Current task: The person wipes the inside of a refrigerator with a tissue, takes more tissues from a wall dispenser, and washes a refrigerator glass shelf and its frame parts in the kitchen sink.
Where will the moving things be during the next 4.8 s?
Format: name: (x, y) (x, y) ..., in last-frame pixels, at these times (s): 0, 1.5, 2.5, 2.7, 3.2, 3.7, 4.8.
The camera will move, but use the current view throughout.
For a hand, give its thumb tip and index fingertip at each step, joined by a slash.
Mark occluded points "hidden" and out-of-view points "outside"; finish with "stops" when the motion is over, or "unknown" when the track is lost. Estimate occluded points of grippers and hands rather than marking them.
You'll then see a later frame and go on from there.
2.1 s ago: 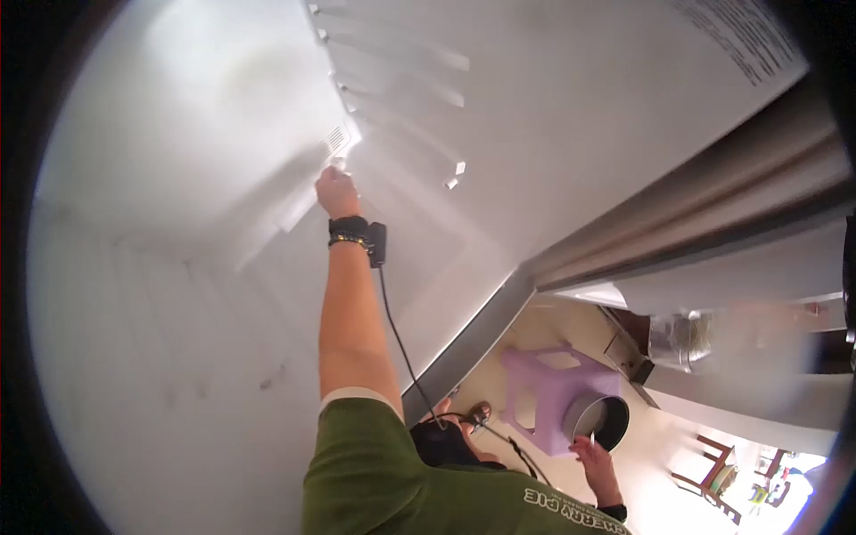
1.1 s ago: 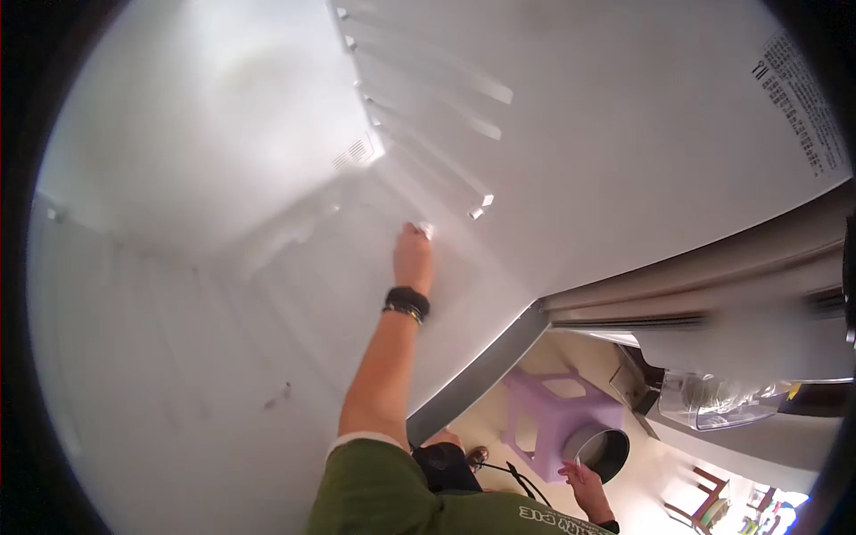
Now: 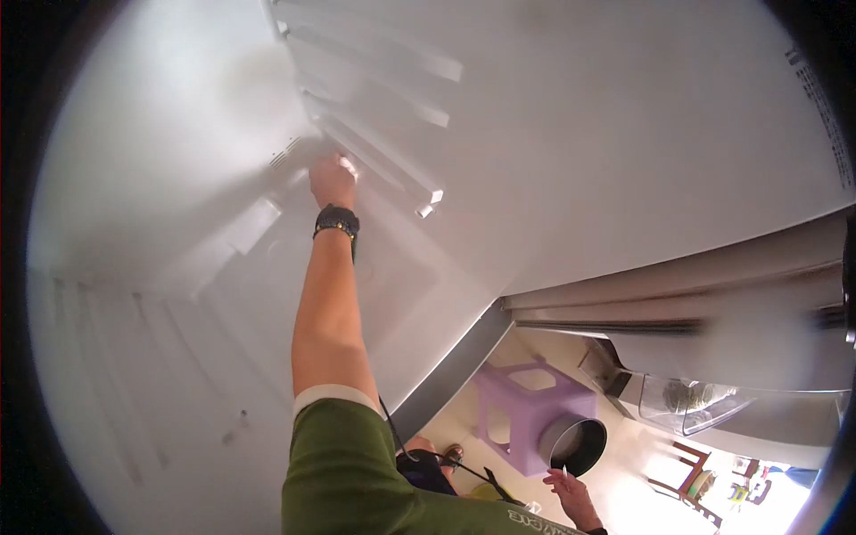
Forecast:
crumpled white tissue: (348, 165) (504, 472) outside outside (429, 445) (290, 294) (226, 316)
left hand: (340, 163)/(341, 159) (492, 469)/(506, 460) outside outside/(511, 534) outside/(393, 524) outside outside
right hand: (556, 482)/(551, 472) (587, 495)/(584, 481) outside outside (437, 441)/(436, 431) (295, 292)/(289, 286) (231, 317)/(227, 315)

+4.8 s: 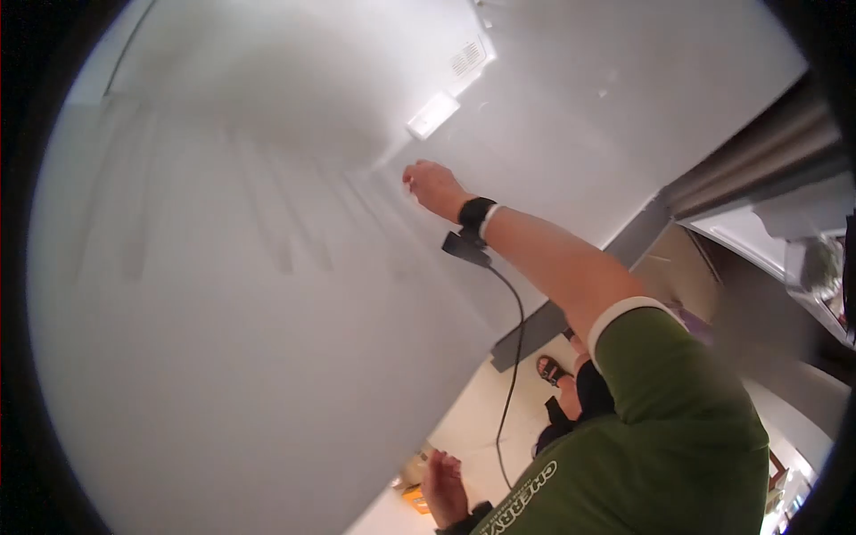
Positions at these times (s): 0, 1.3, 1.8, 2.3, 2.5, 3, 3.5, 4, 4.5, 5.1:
crumpled white tissue: (408, 185) (483, 208) (463, 95) (401, 180) (428, 99) (442, 145) (461, 91) (472, 140) (405, 140) (419, 201)
left hand: (431, 466)/(437, 454) (435, 443)/(437, 434) (444, 451)/(446, 445) (432, 451)/(435, 445) (436, 443)/(438, 433) (432, 441)/(435, 433) (439, 437)/(440, 426) (452, 411)/(442, 403) (440, 465)/(443, 458) (439, 451)/(444, 439)
right hand: (414, 185)/(408, 184) (479, 210)/(478, 210) (463, 106)/(461, 103) (408, 179)/(402, 178) (431, 111)/(426, 108) (448, 143)/(442, 146) (464, 100)/(464, 99) (463, 137)/(459, 136) (402, 163)/(400, 161) (429, 203)/(424, 202)

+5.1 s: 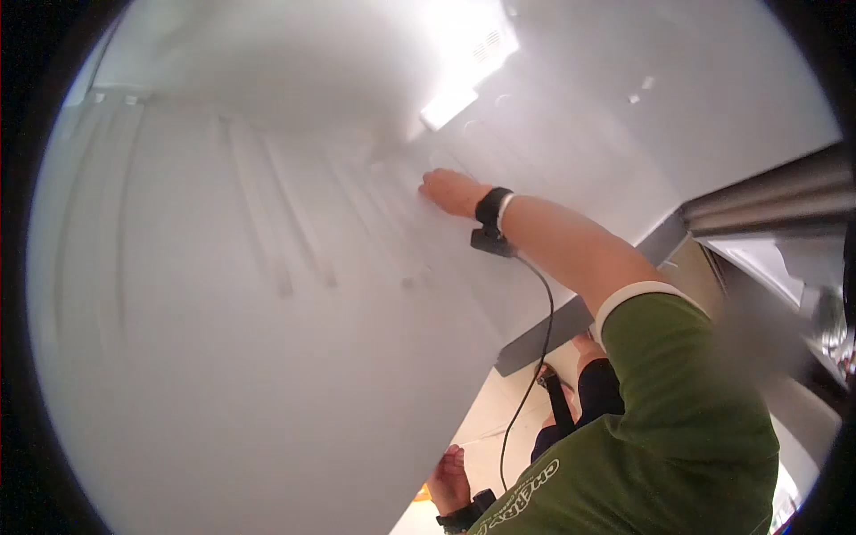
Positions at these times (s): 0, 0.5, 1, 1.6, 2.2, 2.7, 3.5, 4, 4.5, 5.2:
crumpled white tissue: (424, 193) (488, 292) (554, 295) (586, 228) (518, 255) (413, 184) (471, 296) (518, 391) (604, 289) (575, 349)
left hand: (433, 454)/(438, 441) (421, 471)/(427, 458) (424, 482)/(428, 470) (425, 478)/(430, 466) (432, 470)/(437, 458) (437, 483)/(441, 471) (425, 482)/(429, 469) (430, 495)/(436, 482) stops
right hand: (435, 196)/(430, 195) (497, 302)/(497, 298) (563, 303)/(555, 288) (590, 225)/(578, 202) (530, 261)/(522, 261) (418, 193)/(412, 193) (481, 309)/(483, 308) (527, 396)/(524, 392) (604, 285)/(600, 280) (582, 348)/(572, 336)

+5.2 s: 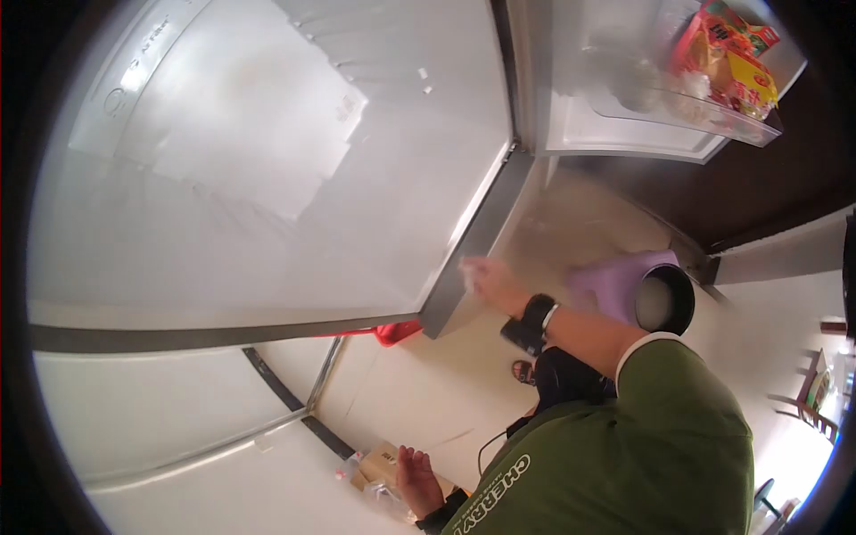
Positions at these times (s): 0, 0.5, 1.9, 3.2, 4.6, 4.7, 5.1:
crumpled white tissue: (468, 277) (512, 153) (468, 227) (427, 283) (619, 473) hidden hidden
left hand: (399, 461)/(402, 447) (383, 414)/(389, 403) (358, 422)/(365, 410) (342, 440)/(348, 427) (488, 439)/(504, 421) (488, 445)/(505, 428) (471, 460)/(474, 441)
right hand: (472, 272)/(461, 268) (513, 155)/(517, 149) (471, 225)/(472, 227) (429, 297)/(427, 293) (624, 472)/(626, 468) (627, 468)/(624, 462) (538, 479)/(532, 462)

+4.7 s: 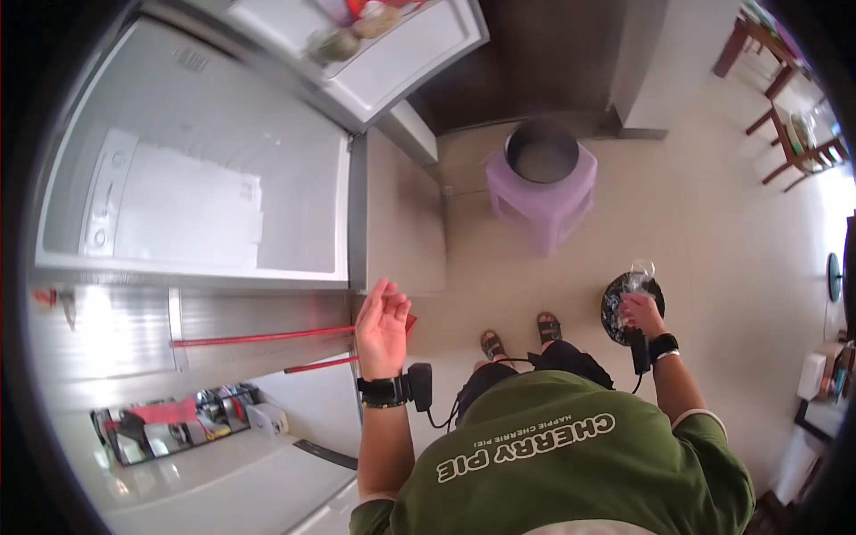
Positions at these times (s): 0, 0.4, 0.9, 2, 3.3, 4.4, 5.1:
left hand: (369, 298)/(377, 279) (367, 322)/(361, 303) (413, 363)/(414, 353) (419, 447)/(387, 445) (358, 513)/(364, 513) (178, 387)/(173, 383) (167, 355)/(167, 349)
right hand: (620, 301)/(616, 300) (452, 320)/(443, 311) (612, 349)/(616, 351) (551, 314)/(547, 284) (256, 435)/(258, 428) (171, 374)/(171, 373) (172, 334)/(174, 333)

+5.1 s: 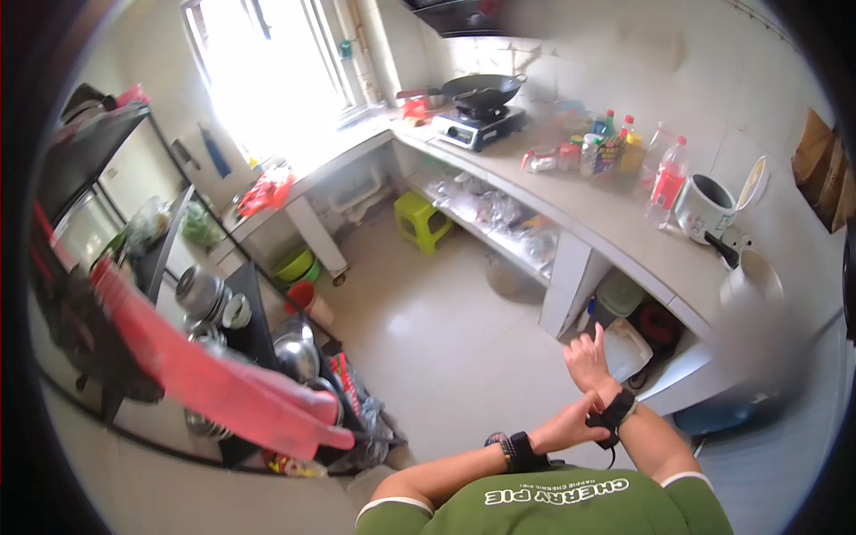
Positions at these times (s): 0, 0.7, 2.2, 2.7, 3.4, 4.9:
left hand: (603, 432)/(599, 408) outside unknown
right hand: (572, 354)/(571, 355) (581, 498)/(584, 495) unknown

